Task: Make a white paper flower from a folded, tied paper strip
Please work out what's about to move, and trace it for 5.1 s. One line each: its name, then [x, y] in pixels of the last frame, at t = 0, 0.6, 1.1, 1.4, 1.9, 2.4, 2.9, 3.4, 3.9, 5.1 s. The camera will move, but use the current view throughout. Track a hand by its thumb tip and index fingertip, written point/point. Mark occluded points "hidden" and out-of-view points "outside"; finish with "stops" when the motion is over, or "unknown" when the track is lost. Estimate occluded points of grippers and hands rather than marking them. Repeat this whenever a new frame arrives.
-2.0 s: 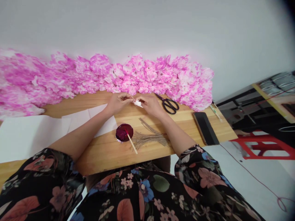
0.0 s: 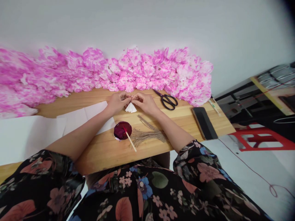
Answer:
white pleated paper strip tied with twine: [131, 104] [133, 104] [134, 105] [133, 105] [134, 105] [132, 104] [133, 105] [132, 104] [132, 101] [135, 96]
left hand: [134, 99]/[131, 99] [134, 98]/[130, 98] [133, 100]/[130, 98] [134, 100]/[130, 93] [134, 102]/[133, 91] [133, 102]/[132, 89] [133, 102]/[132, 90] [133, 99]/[132, 93] [133, 101]/[131, 102] [130, 97]/[129, 98]
right hand: [132, 101]/[132, 101] [132, 99]/[133, 99] [132, 100]/[132, 101] [132, 100]/[133, 102] [131, 100]/[132, 100] [132, 99]/[132, 99] [133, 99]/[132, 101] [133, 98]/[135, 101] [134, 98]/[136, 101] [139, 89]/[141, 91]

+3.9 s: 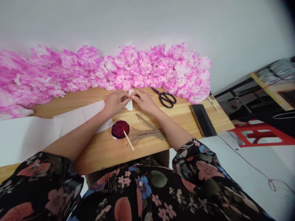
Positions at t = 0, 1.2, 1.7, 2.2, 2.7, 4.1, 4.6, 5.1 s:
white pleated paper strip tied with twine: [130, 99] [132, 95] [131, 97] [128, 95] [128, 95] [128, 96] [130, 94] [130, 90]
left hand: [130, 99]/[129, 100] [127, 95]/[126, 97] [131, 91]/[127, 98] [128, 91]/[125, 93] [130, 92]/[125, 93] [128, 91]/[124, 88] [129, 96]/[128, 91] [131, 93]/[127, 100]
right hand: [131, 96]/[134, 100] [136, 87]/[139, 89] [134, 89]/[135, 88] [132, 90]/[132, 91] [129, 98]/[131, 95] [130, 95]/[128, 94] [133, 95]/[130, 91] [130, 92]/[133, 94]

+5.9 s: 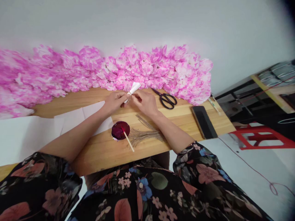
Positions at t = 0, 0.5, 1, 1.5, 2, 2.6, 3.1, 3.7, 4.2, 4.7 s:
left hand: [133, 94]/[126, 104] [133, 96]/[126, 105] [131, 96]/[125, 104] [129, 99]/[124, 103] [130, 100]/[126, 104] [127, 97]/[129, 99] [128, 95]/[125, 98] [129, 89]/[127, 93] [129, 92]/[128, 91] [132, 93]/[129, 92]
right hand: [132, 96]/[132, 97] [132, 97]/[132, 100] [134, 96]/[133, 99] [133, 97]/[132, 98] [134, 97]/[133, 99] [136, 90]/[133, 87] [134, 94]/[132, 94] [142, 85]/[138, 81] [133, 91]/[135, 92] [131, 92]/[135, 97]

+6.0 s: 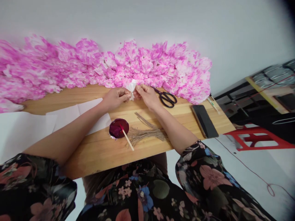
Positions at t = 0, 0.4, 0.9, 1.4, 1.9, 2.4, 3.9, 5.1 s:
white pleated paper strip tied with twine: [132, 90] [129, 89] [133, 91] [132, 92] [131, 91] [128, 93] [129, 97] [128, 94]
left hand: [131, 96]/[128, 99] [129, 97]/[127, 100] [128, 93]/[124, 98] [132, 89]/[130, 95] [131, 86]/[128, 92] [131, 92]/[129, 91] [131, 95]/[128, 92] [127, 94]/[129, 83]
right hand: [134, 82]/[135, 93] [130, 90]/[133, 93] [132, 88]/[135, 92] [131, 87]/[134, 92] [133, 86]/[136, 92] [131, 91]/[132, 94] [128, 95]/[131, 97] [127, 92]/[131, 97]

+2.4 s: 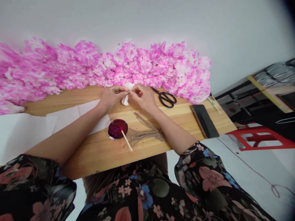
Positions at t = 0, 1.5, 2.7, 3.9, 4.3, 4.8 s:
left hand: [130, 92]/[128, 91] [130, 96]/[127, 93] [126, 95]/[128, 84] [125, 96]/[126, 96] stops
right hand: [130, 92]/[131, 94] [127, 96]/[130, 97] [126, 93]/[130, 98] [127, 91]/[131, 95] [132, 85]/[135, 91] [136, 81]/[135, 86]

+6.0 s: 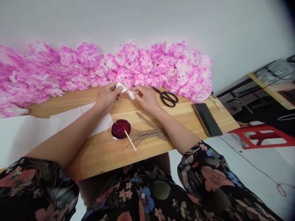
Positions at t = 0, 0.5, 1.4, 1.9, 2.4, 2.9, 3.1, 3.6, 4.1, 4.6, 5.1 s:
left hand: [125, 87]/[122, 89] [124, 86]/[121, 88] [129, 93]/[126, 90] [118, 87]/[119, 86] [121, 91]/[122, 91] [128, 96]/[130, 93] [126, 94]/[127, 94] [125, 94]/[126, 93] [124, 94]/[126, 94] [126, 95]/[128, 95] [125, 94]/[125, 92]
right hand: [134, 94]/[130, 94] [128, 96]/[127, 83] [135, 90]/[131, 90] [136, 89]/[132, 88] [137, 88]/[132, 89] [133, 92]/[129, 91] [135, 89]/[131, 90] [132, 92]/[130, 82] [137, 87]/[134, 87] [131, 94]/[130, 92] [135, 91]/[133, 92]

